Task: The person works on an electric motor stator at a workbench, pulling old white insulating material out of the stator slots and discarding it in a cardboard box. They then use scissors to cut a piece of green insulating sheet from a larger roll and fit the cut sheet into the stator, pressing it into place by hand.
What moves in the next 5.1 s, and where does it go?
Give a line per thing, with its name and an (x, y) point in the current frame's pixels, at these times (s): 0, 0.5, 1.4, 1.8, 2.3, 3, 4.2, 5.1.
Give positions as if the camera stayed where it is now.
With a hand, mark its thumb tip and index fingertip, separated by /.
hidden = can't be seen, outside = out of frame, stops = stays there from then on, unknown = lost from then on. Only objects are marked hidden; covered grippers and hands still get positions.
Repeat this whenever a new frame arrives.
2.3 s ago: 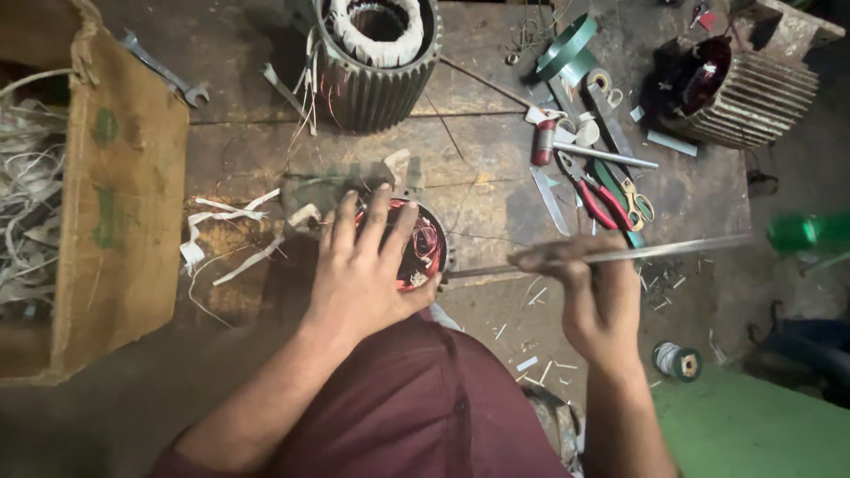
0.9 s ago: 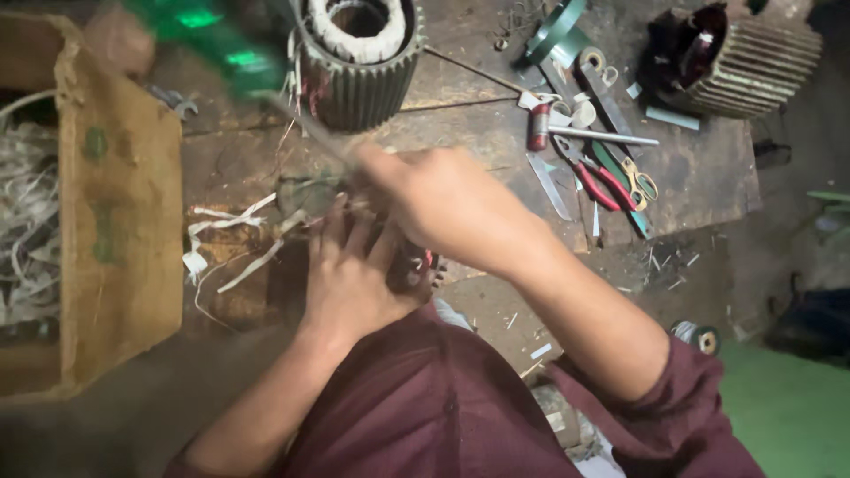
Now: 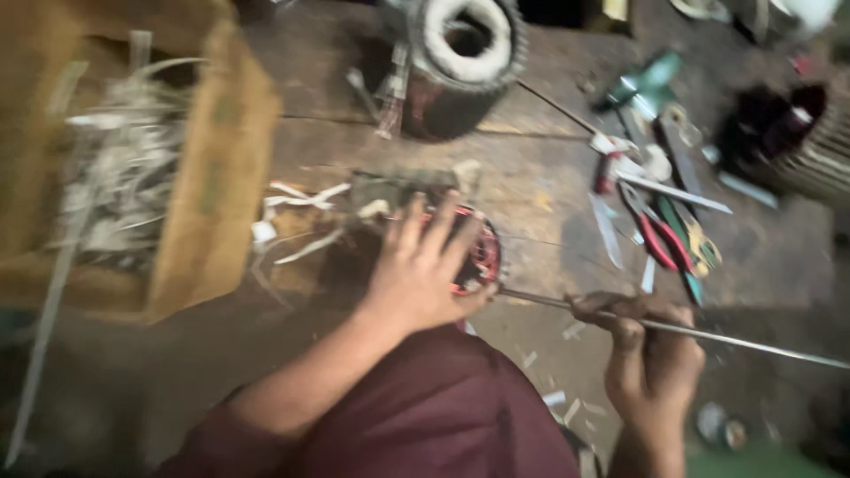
green-handled screwdriver: (691, 332) (586, 221) (662, 333) (639, 424) (554, 192) (634, 435) (628, 155) (665, 128)
motor stator with copper windings: (454, 252) (443, 245) (431, 265) (432, 260) (427, 256) (442, 263) (474, 250) (472, 234)
left hand: (491, 287)/(477, 217) (442, 279)/(450, 257) (432, 293)/(434, 268) (449, 301)/(429, 266) (441, 279)/(435, 259) (427, 290)/(447, 273) (446, 284)/(461, 272) (464, 241)/(425, 208)
right hand: (623, 319)/(624, 315) (523, 256)/(523, 239) (525, 313)/(532, 311) (568, 366)/(574, 355) (462, 258)/(487, 245) (557, 383)/(568, 365) (569, 204)/(556, 195) (679, 121)/(678, 100)

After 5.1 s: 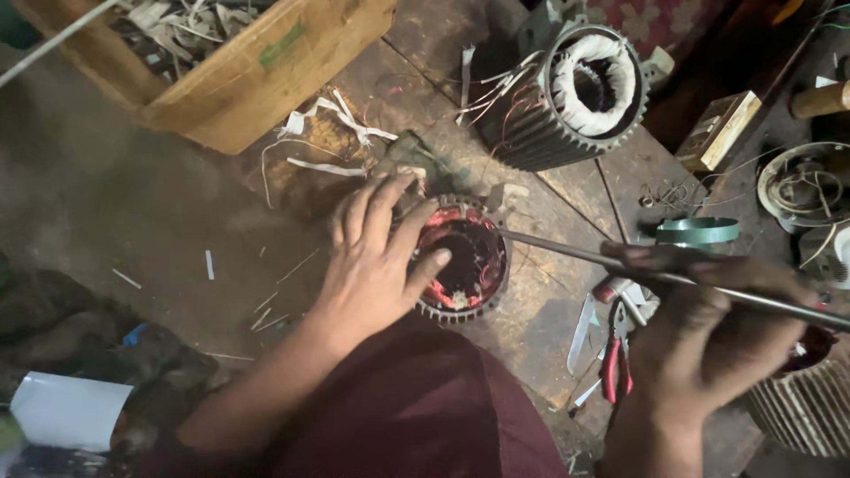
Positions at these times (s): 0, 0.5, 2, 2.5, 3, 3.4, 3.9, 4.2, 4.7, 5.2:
green-handled screwdriver: (691, 283) (635, 190) (594, 266) (612, 115) (518, 262) (531, 261) (630, 292) (498, 310) (523, 301) (539, 246)
motor stator with copper windings: (454, 256) (457, 239) (458, 234) (458, 237) (452, 231) (449, 239) (450, 248) (447, 249) (446, 250) (438, 240)
left hand: (442, 259)/(429, 205) (450, 240)/(443, 194) (448, 228)/(446, 202) (460, 230)/(447, 202) (449, 228)/(437, 208) (447, 233)/(434, 214) (448, 239)/(430, 221) (444, 239)/(424, 221) (450, 241)/(428, 219) (434, 255)/(412, 218)
right hand: (709, 285)/(719, 267) (602, 186)/(618, 182) (577, 233)/(543, 229) (634, 102)/(618, 112) (565, 348)/(579, 340) (612, 328)/(595, 335) (657, 342)/(619, 337) (532, 422)/(516, 398) (594, 426)/(555, 388) (731, 328)/(638, 304)

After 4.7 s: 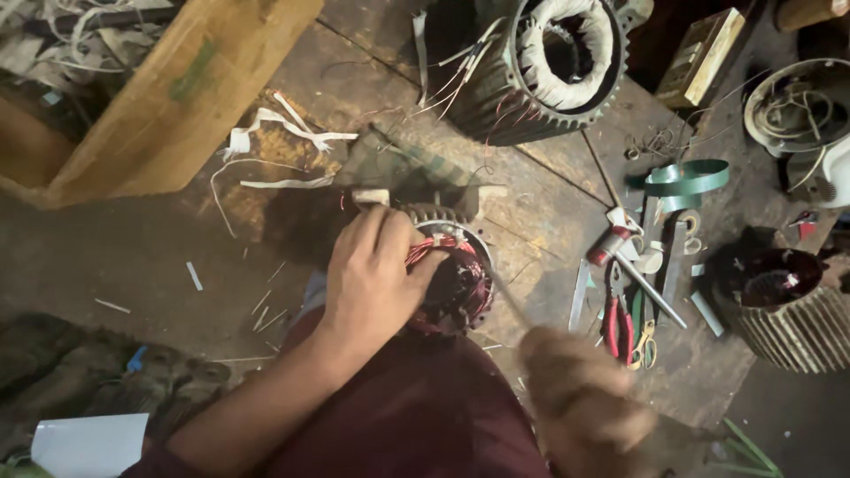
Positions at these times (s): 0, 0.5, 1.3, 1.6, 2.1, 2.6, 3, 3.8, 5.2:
green-handled screwdriver: (531, 332) (561, 273) (464, 304) (674, 248) (659, 264) (656, 280) (692, 261) (765, 337) (574, 298)
motor stator with copper windings: (438, 270) (428, 265) (426, 264) (439, 268) (447, 271) (447, 274) (445, 280) (443, 286) (433, 296)
left hand: (440, 256)/(413, 241) (426, 280)/(396, 246) (427, 270)/(405, 257) (424, 269)/(401, 248) (423, 270)/(403, 241) (435, 265)/(441, 227) (438, 252)/(447, 226) (405, 307)/(422, 280) (436, 341)/(444, 326)
right hand: (626, 476)/(577, 421) (775, 388)/(659, 339) (423, 420)/(479, 414) (543, 239)/(533, 261) (641, 262)/(563, 271) outside/(761, 331) (768, 248)/(673, 262) outside/(832, 395) (527, 289)/(546, 251)

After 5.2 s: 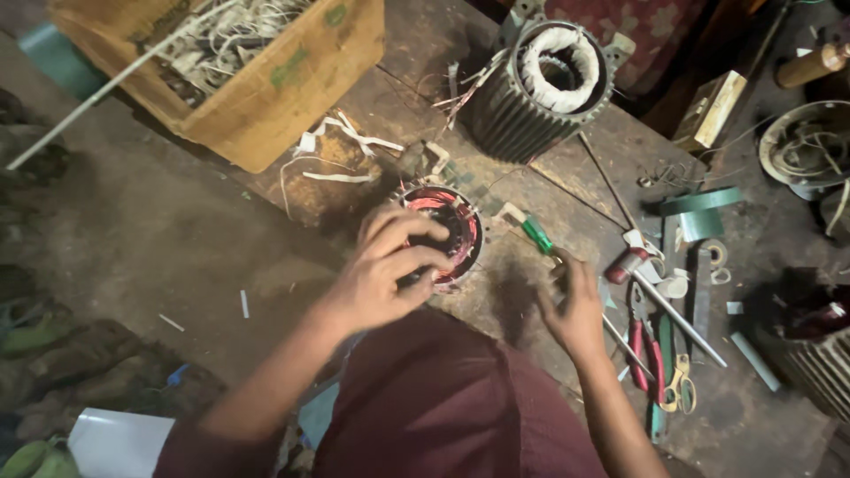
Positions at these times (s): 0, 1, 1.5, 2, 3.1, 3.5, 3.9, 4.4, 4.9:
motor stator with copper windings: (434, 236) (423, 239) (420, 246) stops
left hand: (435, 282)/(442, 264) (385, 213)/(385, 207) (387, 230)/(388, 223) (395, 223)/(405, 222) (459, 218)/(466, 191) (455, 219)/(450, 216) (379, 252)/(384, 224) (375, 299)/(379, 231) (375, 294)/(366, 219)
right hand: (537, 284)/(554, 244) (466, 279)/(466, 273) (452, 285)/(449, 279) (442, 277)/(441, 288) (396, 297)/(395, 269) (391, 308)/(398, 276) (386, 315)/(407, 289) (395, 315)/(447, 286) (404, 314)/(438, 282)

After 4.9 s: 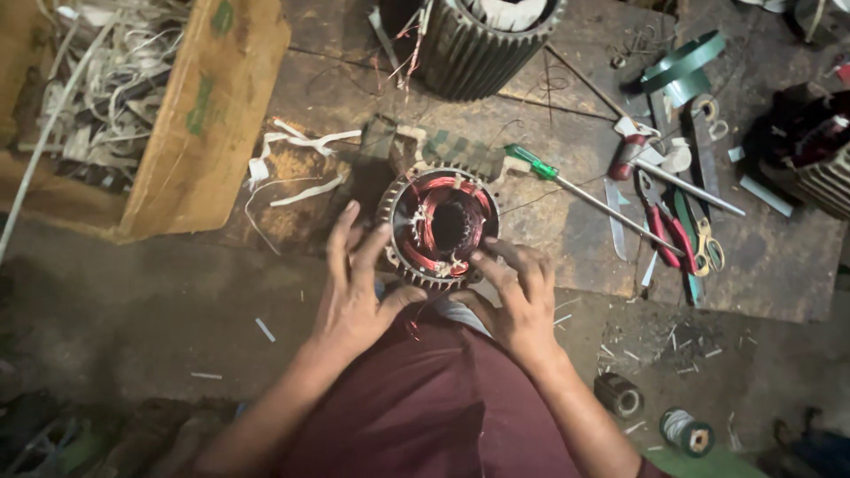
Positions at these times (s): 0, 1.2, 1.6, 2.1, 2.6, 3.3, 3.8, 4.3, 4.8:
green insulating sheet strip: (684, 215) (684, 215) (684, 215) (700, 227) (688, 229) (614, 195) (684, 162) (690, 178) (706, 184)
brass-handled scissors: (705, 243) (705, 243) (705, 243) (705, 243) (703, 243) (700, 243) (647, 280) (649, 251) (655, 254)
left hand: (426, 292)/(386, 224) (329, 320)/(318, 306) (259, 309)/(238, 303) (352, 301)/(337, 293) (567, 333)/(556, 297) (611, 218)/(608, 200) (671, 173)/(650, 152) (680, 195)/(658, 173) (728, 195)/(694, 159)
right hand: (456, 294)/(482, 254) (550, 283)/(557, 264) (666, 221)/(682, 210) (690, 197)/(708, 190) (735, 223)/(716, 226) (702, 263)/(717, 253) (675, 343)/(634, 325) (656, 306)/(631, 308) (655, 317)/(639, 318)

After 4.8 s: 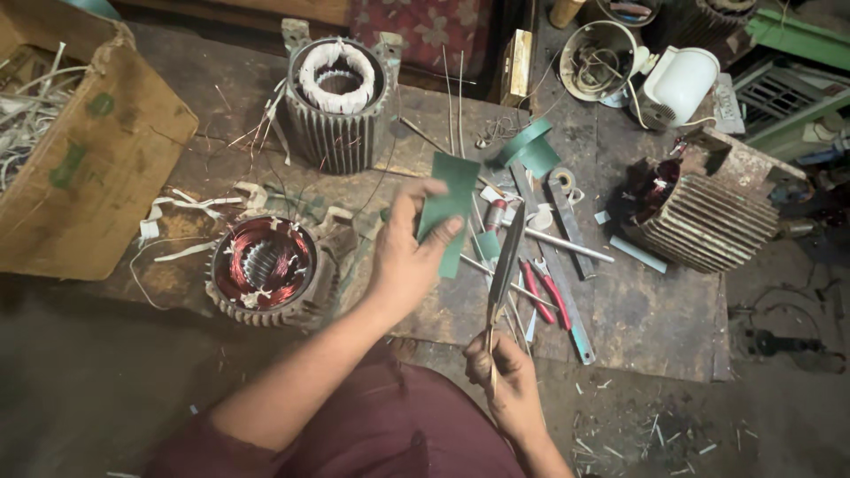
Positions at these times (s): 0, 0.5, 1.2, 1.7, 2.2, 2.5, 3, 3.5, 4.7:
green insulating sheet strip: (449, 212) (475, 194) (482, 202) (491, 216) (488, 246) (473, 262) (522, 315) (482, 299) (368, 299)
brass-handled scissors: (498, 299) (480, 309) (490, 282) (485, 285) (497, 287) (507, 303) (511, 277) (541, 286) (464, 325)
left hand: (456, 219)/(439, 193) (471, 189)/(453, 203) (478, 210)/(465, 225) (480, 197)/(468, 203) (488, 226)/(481, 223) (487, 244)/(474, 241) (493, 334)/(512, 339) (481, 275)/(486, 276) (420, 295)/(411, 293)
right hand: (475, 353)/(471, 358) (468, 378)/(452, 354) (481, 346)/(463, 343) (461, 341)/(464, 349) (494, 351)/(482, 354) (507, 369)/(513, 371) (516, 331)/(488, 325) (483, 336)/(489, 330) (465, 362)/(485, 358)

